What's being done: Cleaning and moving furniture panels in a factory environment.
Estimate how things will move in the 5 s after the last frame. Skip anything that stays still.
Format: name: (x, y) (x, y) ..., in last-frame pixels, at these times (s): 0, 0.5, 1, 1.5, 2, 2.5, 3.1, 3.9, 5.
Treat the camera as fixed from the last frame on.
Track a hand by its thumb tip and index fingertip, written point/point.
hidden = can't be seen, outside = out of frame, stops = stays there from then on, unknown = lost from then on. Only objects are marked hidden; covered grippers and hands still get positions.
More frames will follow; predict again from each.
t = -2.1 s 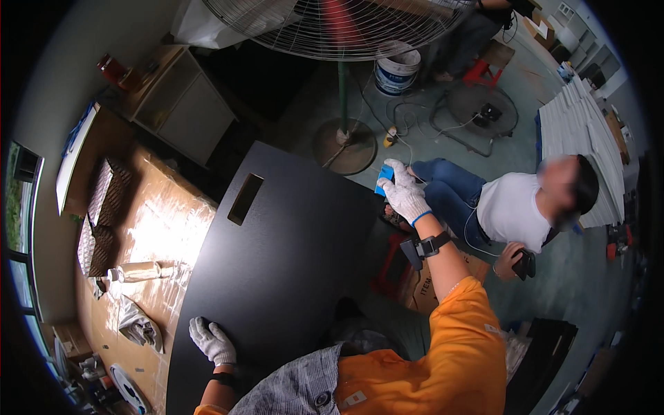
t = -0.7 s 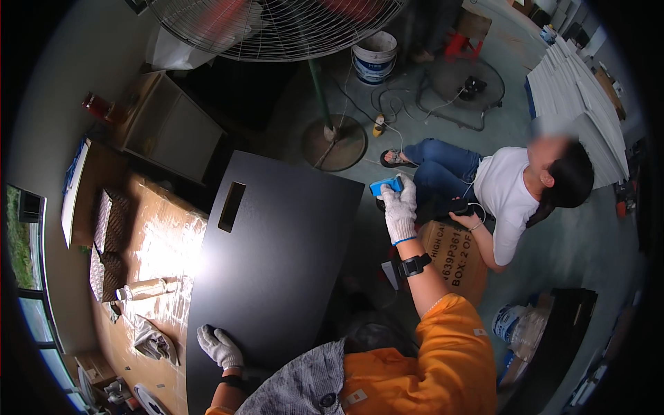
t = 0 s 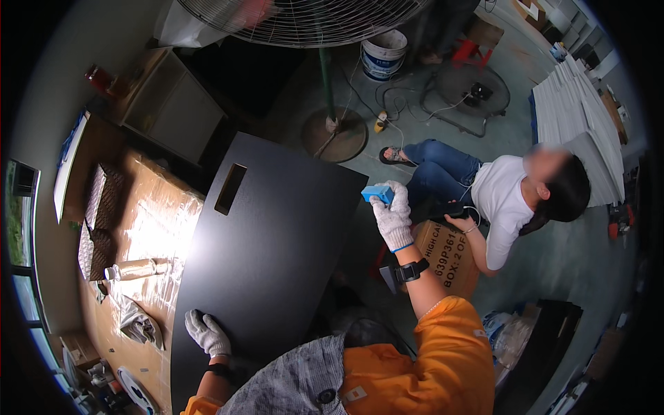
blue sponge block: (378, 194) (359, 237) (342, 282) (339, 291) (335, 302) (310, 349) (296, 372) (278, 404) outside
right hand: (371, 200)/(386, 184) (354, 239)/(365, 223) (337, 281)/(348, 266) (332, 298)/(342, 285) (328, 307)/(338, 298) (305, 351)/(312, 341) (293, 376)/(293, 368) (280, 404)/(277, 403) outside

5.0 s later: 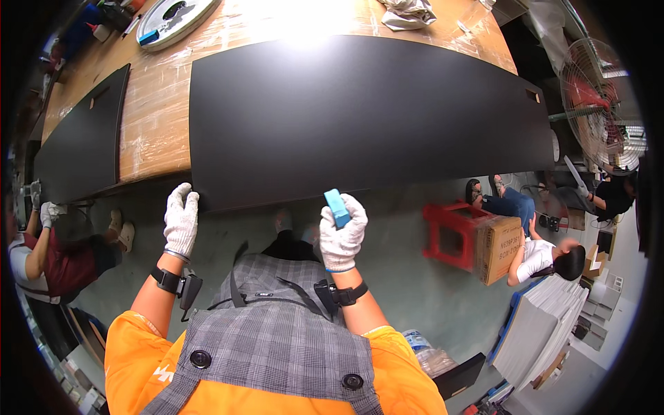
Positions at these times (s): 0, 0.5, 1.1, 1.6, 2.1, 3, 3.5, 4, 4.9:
blue sponge block: (337, 206) (274, 218) (260, 220) (238, 222) (228, 223) (407, 197) (466, 186) (474, 158) (223, 9)
left hand: (193, 194)/(186, 185) (196, 202)/(194, 191) (172, 212)/(179, 203) (164, 211)/(171, 203) (160, 210)/(169, 204) (179, 208)/(185, 202) (191, 206)/(193, 197) (192, 171)/(186, 159) (201, 133)/(200, 126)
right hand: (333, 210)/(349, 197) (280, 220)/(291, 207) (254, 220)/(266, 210) (233, 224)/(245, 217) (229, 226)/(232, 216) (398, 192)/(416, 195) (467, 184)/(480, 192) (479, 156)/(486, 151) (198, 34)/(224, 10)

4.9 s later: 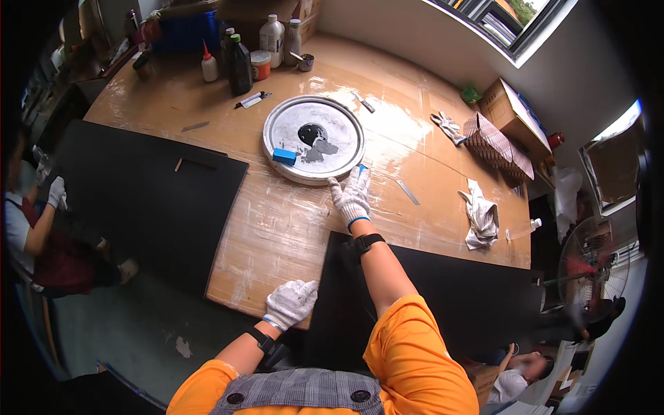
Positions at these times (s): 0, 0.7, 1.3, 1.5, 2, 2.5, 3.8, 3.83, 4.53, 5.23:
long black panel with rectangular cutout: (441, 301) (441, 301) (446, 304) (454, 315) (463, 323) (451, 298) (386, 407) outside hidden hidden
left hand: (315, 294)/(313, 285) (293, 292)/(290, 284) (293, 326)/(286, 322) (305, 353)/(293, 338) (342, 397)/(357, 389) (469, 365)/(475, 350) outside outside unknown
right hand: (330, 181)/(357, 165) (415, 310)/(410, 319) (444, 346)/(432, 341) (454, 352)/(446, 349) (531, 335)/(522, 330) (552, 291)/(534, 296) (421, 401)/(406, 382) (414, 413)/(399, 396) unknown

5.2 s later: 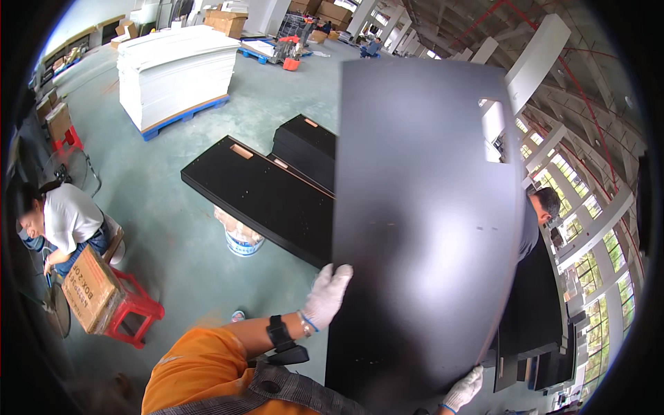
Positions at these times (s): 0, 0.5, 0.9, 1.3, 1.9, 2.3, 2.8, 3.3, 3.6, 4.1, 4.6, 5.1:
long black panel with rectangular cutout: (420, 270) (297, 249) (289, 253) (287, 244) (281, 230) (279, 235) (274, 238) (282, 231) (279, 230) (281, 227) (281, 227) (287, 222)
left hand: (351, 267)/(348, 267) (226, 255)/(243, 272) (207, 258)/(227, 272) (224, 253)/(239, 271) (248, 234)/(250, 254) (245, 251)/(247, 264) (257, 271)/(246, 264) (253, 247)/(261, 257) (254, 248)/(259, 259) (255, 235)/(259, 248) (258, 234)/(257, 251) (261, 236)/(257, 252)
right hand: (478, 372)/(478, 372) (365, 245)/(368, 254) (320, 208)/(326, 220) (327, 211)/(327, 215) (328, 205)/(333, 215) (329, 210)/(334, 213) (323, 211)/(329, 207) (328, 210)/(330, 210) (328, 209)/(331, 211) (326, 210)/(332, 211) (325, 213)/(336, 206) (324, 241)/(333, 231)

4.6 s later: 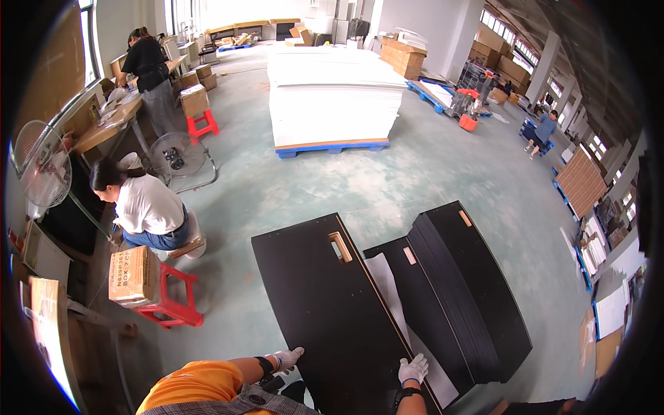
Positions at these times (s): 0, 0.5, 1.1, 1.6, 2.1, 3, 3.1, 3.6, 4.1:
long black panel with rectangular cutout: (345, 345) (354, 345) (380, 365) stops
left hand: (303, 349)/(297, 358) (305, 353)/(296, 359) (283, 341)/(281, 346) (283, 391)/(275, 391) outside outside outside/(236, 414) (243, 385)/(233, 384) (213, 290)/(208, 298)
right hand: (402, 361)/(423, 355) (371, 393)/(394, 385) outside outside outside outside outside outside outside

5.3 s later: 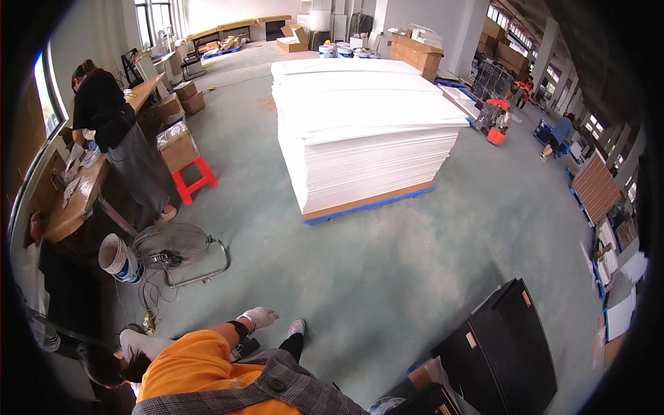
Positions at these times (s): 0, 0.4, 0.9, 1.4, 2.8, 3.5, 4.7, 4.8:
left hand: (276, 315)/(275, 317) (293, 259)/(293, 262) (327, 184)/(317, 175) (338, 148)/(324, 134) (380, 147)/(371, 141) (426, 238)/(433, 230) outside outside
right hand: (400, 376)/(395, 380) (421, 355)/(415, 357) (460, 304)/(466, 302) (460, 273)/(463, 280) (430, 297)/(425, 301) (289, 374)/(291, 369) (239, 351)/(245, 352) (232, 372)/(239, 373)

